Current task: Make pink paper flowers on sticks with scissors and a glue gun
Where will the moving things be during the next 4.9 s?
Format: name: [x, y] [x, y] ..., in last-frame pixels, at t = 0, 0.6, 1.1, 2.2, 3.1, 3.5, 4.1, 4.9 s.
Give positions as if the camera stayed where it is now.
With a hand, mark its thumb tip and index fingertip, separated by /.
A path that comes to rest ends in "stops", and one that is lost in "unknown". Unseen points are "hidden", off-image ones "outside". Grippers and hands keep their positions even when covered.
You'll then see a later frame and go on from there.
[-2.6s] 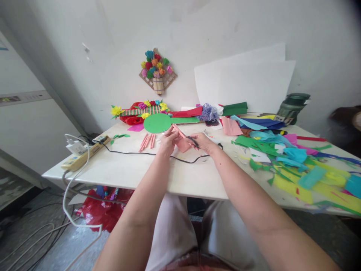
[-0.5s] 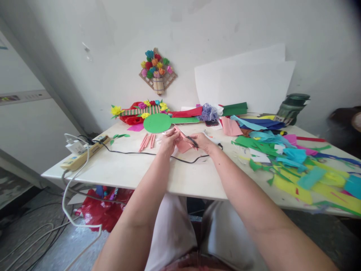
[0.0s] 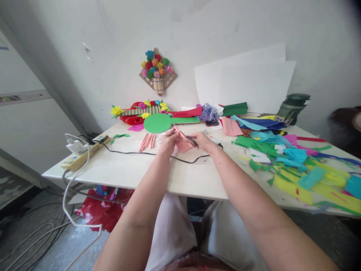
left hand: [181, 133]/[179, 129] [181, 134]/[179, 129] [181, 133]/[179, 129] [181, 134]/[181, 130] [182, 134]/[181, 131] [182, 135]/[181, 131] [182, 135]/[181, 133] [173, 131]/[172, 128]

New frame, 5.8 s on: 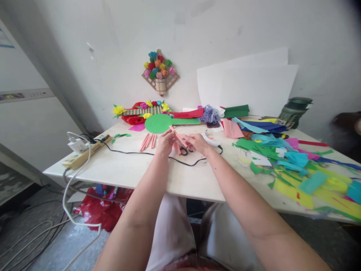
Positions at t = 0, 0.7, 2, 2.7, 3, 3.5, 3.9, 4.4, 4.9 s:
black-handled scissors: [184, 148] [184, 148] [184, 148] [184, 148] [184, 147] [182, 147] [186, 144] [190, 140] [192, 144]
stick wrapped in pink paper: [178, 135] [180, 136] [180, 136] [178, 134] [174, 133] [172, 133] stops
left hand: [175, 131]/[174, 129] [180, 133]/[179, 133] [179, 132]/[178, 132] [178, 132]/[177, 132] [175, 131]/[173, 131] [172, 130]/[170, 130] [167, 129]/[165, 131] [166, 129]/[165, 131] [164, 129]/[165, 130]
right hand: [182, 137]/[183, 144] [184, 139]/[185, 145] [184, 139]/[186, 144] [187, 139]/[186, 143] [183, 149]/[185, 144] [181, 152]/[182, 143] [184, 146]/[184, 144] stops

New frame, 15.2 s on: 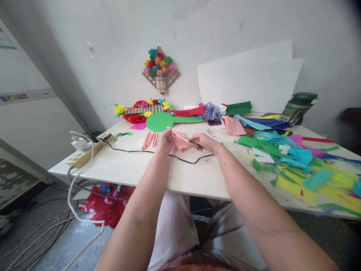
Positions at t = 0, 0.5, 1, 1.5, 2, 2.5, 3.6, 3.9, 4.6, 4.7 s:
black-handled scissors: [193, 142] [191, 142] [190, 142] [190, 141] [191, 141] [191, 141] [191, 139] [192, 137] [186, 143] [184, 145]

